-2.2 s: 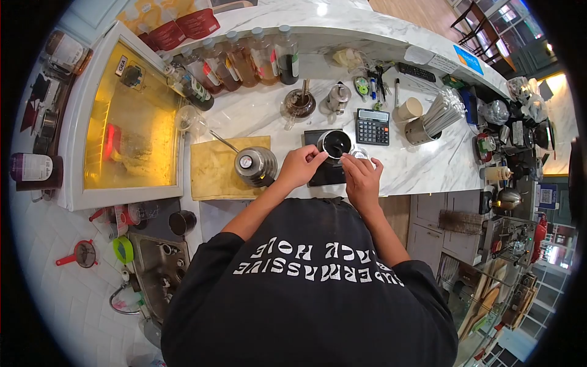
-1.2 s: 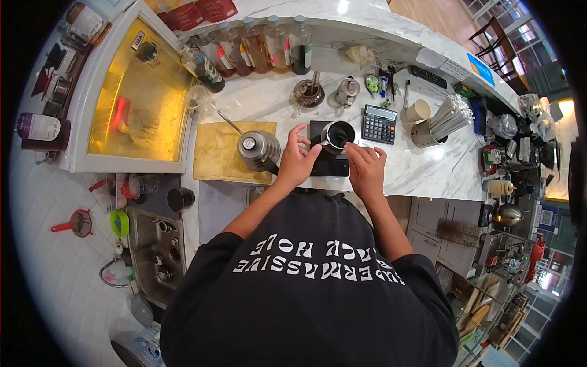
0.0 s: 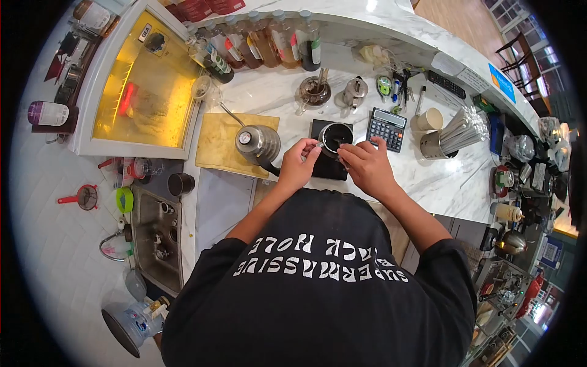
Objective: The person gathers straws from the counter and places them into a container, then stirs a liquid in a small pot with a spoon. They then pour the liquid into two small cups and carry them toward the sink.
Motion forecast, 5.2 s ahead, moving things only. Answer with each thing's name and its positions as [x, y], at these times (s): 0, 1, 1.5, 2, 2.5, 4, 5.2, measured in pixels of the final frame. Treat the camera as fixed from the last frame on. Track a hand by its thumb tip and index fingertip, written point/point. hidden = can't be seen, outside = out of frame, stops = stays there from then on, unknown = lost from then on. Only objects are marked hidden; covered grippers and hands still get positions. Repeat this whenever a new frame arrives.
metal spoon: [338, 146] [342, 141] [344, 139] stops
right hand: [346, 160]/[342, 149] [349, 148]/[347, 138] [349, 152]/[348, 141] [349, 155]/[349, 144] [349, 157]/[348, 148] [355, 153]/[355, 142] [355, 152]/[353, 142]

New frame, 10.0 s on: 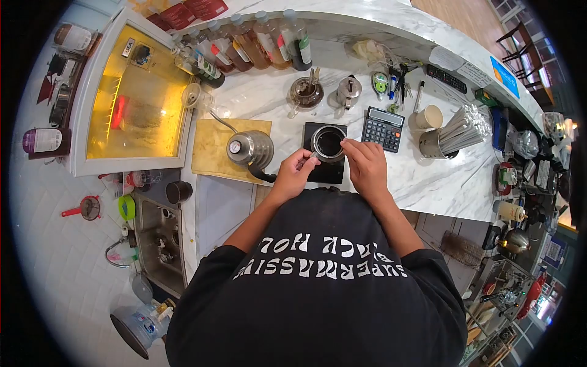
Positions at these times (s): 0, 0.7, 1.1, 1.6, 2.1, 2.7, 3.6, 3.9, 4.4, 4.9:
metal spoon: [338, 152] [334, 157] [333, 156] [334, 155] [337, 151] [334, 145] [385, 97] [372, 88] [365, 88] [362, 110]
round metal filter press disc: [349, 88] [349, 88] [349, 88] [349, 88] [349, 88] [349, 88] [349, 88] [349, 88] [348, 87] [339, 112]
left hand: [314, 157]/[315, 158] [314, 157]/[315, 158] [314, 157]/[315, 158] [313, 158]/[315, 158] [314, 157]/[315, 158] [313, 157]/[315, 158] [290, 138]/[294, 129] [290, 131]/[293, 125] [291, 131]/[295, 127] [296, 145]/[295, 136]
right hand: [348, 152]/[344, 142] [343, 165]/[339, 157] [342, 164]/[340, 156] [341, 164]/[339, 155] [346, 155]/[342, 144] [343, 157]/[338, 145] [401, 98]/[399, 92] [387, 86]/[385, 83] [377, 84]/[374, 82] [378, 105]/[373, 102]

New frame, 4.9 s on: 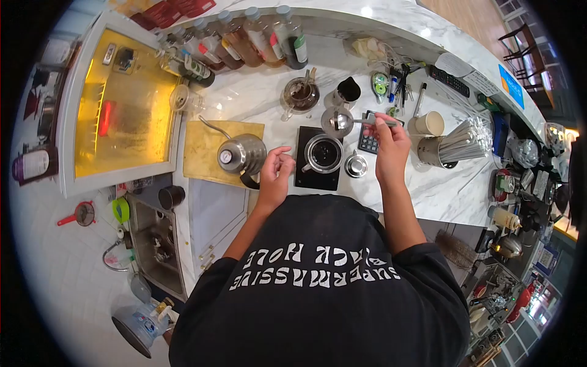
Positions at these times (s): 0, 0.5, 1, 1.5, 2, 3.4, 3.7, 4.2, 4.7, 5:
metal spoon: [361, 121] [346, 150] [345, 148] [340, 149] [339, 157] [337, 151] [342, 148] [340, 152] [337, 141] [339, 150]
round metal filter press disc: [337, 122] [326, 151] [325, 152] [324, 154] [321, 164] [322, 157] [322, 157] [323, 158] [322, 157] [319, 162]
left hand: [290, 157]/[288, 146] [306, 166]/[304, 162] [310, 164]/[308, 165] stops
right hand: [379, 117]/[374, 112] [362, 144]/[358, 138] [358, 138]/[354, 136] [354, 137]/[353, 134] [348, 160]/[347, 152] [346, 139]/[345, 135] [354, 135]/[351, 132] [352, 137]/[351, 134] [337, 134]/[341, 130] [345, 151]/[346, 145]

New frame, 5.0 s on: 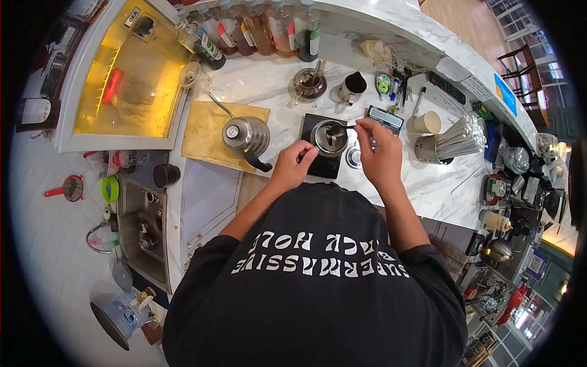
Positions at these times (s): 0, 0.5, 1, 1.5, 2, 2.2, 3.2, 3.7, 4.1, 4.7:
metal coffee filter cup: [330, 138] [332, 135] [336, 132] [330, 130] [351, 87] [362, 78] [356, 79] stops
metal spoon: [349, 128] [357, 137] [359, 145] [351, 142] [401, 125] [404, 126] [382, 79] [370, 76] stops
round metal filter press disc: [330, 138] [333, 135] [336, 131] [330, 130] [351, 88] [362, 78] [356, 79] stops
left hand: [315, 149]/[313, 150] [314, 142]/[312, 146] [314, 133]/[313, 139] [308, 131]/[306, 140] [334, 91]/[328, 98] [349, 73]/[343, 83] [332, 81]/[328, 79] [307, 105]/[300, 99] [302, 93]/[291, 91] [300, 96]/[295, 105]
right hand: [356, 129]/[357, 123] [369, 142]/[370, 134] [364, 155]/[367, 149] [358, 156]/[361, 149] [422, 139]/[419, 132] [422, 138]/[419, 132] [390, 80]/[394, 77] [376, 72]/[378, 71] [379, 82]/[391, 79] [364, 152]/[372, 145]

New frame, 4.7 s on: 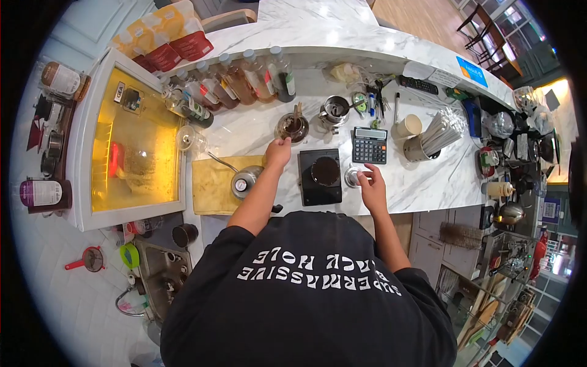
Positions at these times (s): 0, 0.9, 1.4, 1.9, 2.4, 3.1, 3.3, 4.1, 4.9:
small glass cup of coffee: [326, 171] [326, 171] [326, 171] [326, 171] [323, 171] [332, 169] [338, 174] [244, 243] [196, 261]
left hand: [290, 136]/[287, 145] [313, 180]/[305, 167] [367, 202]/[365, 194] [355, 209]/[350, 202] [311, 214]/[308, 206] [294, 235]/[290, 228] [294, 245]/[290, 239] [226, 282]/[224, 276] [192, 311]/[191, 307]
right hand: [359, 172]/[364, 163] [364, 185]/[368, 176] [400, 175]/[402, 165] [369, 190]/[369, 179] [324, 189]/[331, 157] [324, 185]/[331, 156] [330, 190]/[336, 161] [240, 267]/[215, 246] [194, 278]/[178, 265]

